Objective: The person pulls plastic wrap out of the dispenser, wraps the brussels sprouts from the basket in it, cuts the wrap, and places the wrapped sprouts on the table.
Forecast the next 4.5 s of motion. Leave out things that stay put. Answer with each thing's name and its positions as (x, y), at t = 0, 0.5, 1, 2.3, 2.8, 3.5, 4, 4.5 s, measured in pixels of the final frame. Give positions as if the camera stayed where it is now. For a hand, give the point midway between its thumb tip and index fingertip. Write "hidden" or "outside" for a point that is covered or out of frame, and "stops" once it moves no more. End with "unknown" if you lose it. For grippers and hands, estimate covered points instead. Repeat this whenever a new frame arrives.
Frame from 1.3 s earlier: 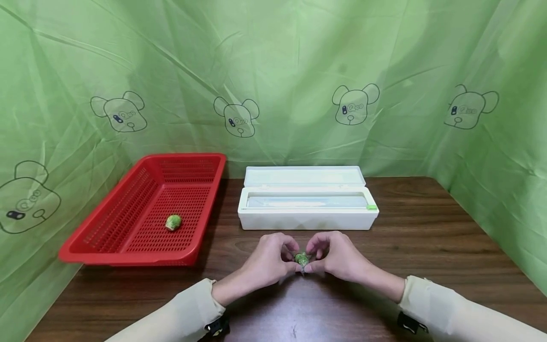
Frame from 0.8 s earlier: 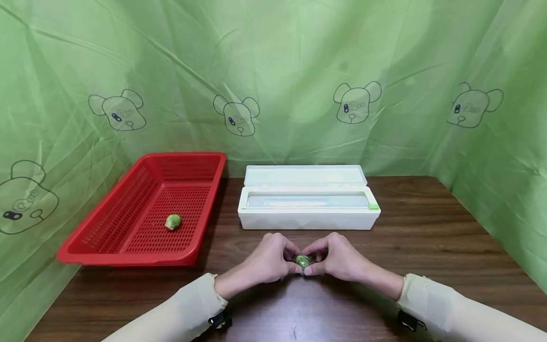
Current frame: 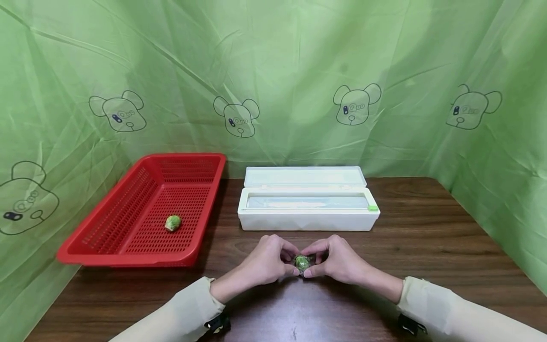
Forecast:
plastic-wrapped brussels sprout: (303, 263) (312, 259) (340, 251) (390, 240) (401, 236) stops
left hand: (299, 268) (296, 263) (296, 262) (295, 262) (295, 262) (295, 263) (293, 261) (287, 263)
right hand: (300, 267) (312, 261) (341, 252) (395, 239) (405, 236) (407, 234) (401, 233) (368, 272)

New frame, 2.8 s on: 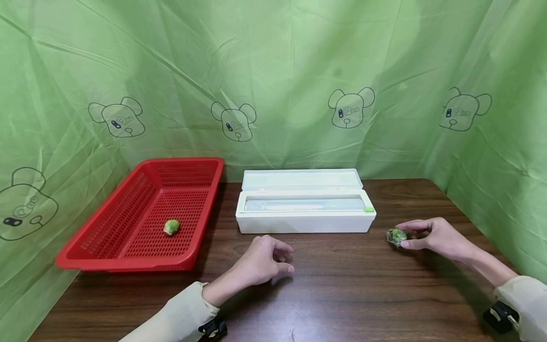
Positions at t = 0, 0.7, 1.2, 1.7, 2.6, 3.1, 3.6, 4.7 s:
left hand: (293, 264) (293, 265) (291, 263) (285, 265) (262, 211) (264, 213) (264, 201) (265, 191)
right hand: (401, 236) (403, 235) (397, 233) (365, 272) (357, 225) (354, 214) (354, 205) (353, 196)

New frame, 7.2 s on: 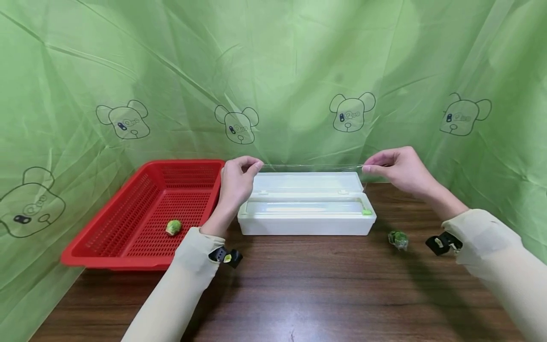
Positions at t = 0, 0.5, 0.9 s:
clear plastic wrap sheet: (311, 185) (311, 179) (312, 174)
left hand: (260, 163) (258, 152) (257, 144)
right hand: (364, 168) (367, 156) (370, 147)

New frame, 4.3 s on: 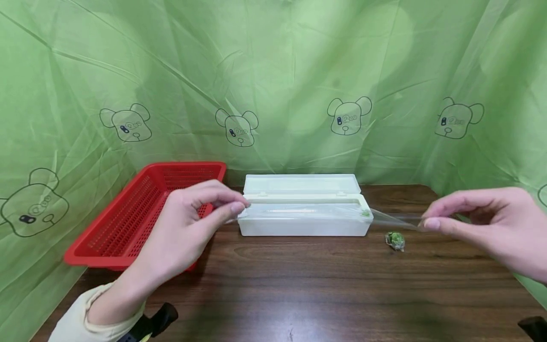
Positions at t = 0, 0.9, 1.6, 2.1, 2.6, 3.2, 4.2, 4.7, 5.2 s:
clear plastic wrap sheet: (320, 213) (316, 272) (312, 273) (312, 275) stops
left hand: (244, 207) (257, 314) (264, 337) outside (256, 287) (248, 282) (247, 280) (245, 275) (213, 257)
right hand: (432, 222) (404, 318) (390, 338) (383, 340) (371, 294) (371, 287) (375, 286) (374, 281) (372, 277)

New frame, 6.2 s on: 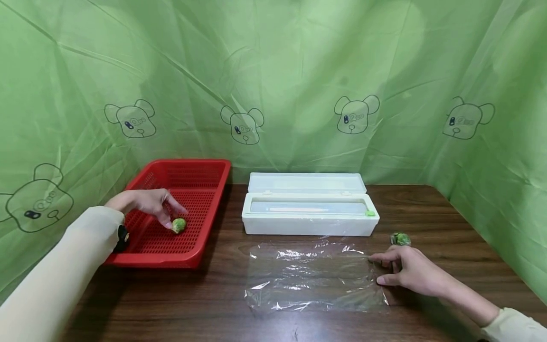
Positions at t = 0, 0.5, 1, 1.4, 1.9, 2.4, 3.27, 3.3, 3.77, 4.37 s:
bare green brussels sprout: (179, 225) (178, 225) (190, 220) (191, 218) (189, 205) (195, 197) (228, 212) (231, 214) (255, 231) (291, 259)
left hand: (176, 221) (175, 226) (186, 221) (186, 218) (185, 205) (191, 198) (227, 213) (229, 214) (254, 234) (292, 262)

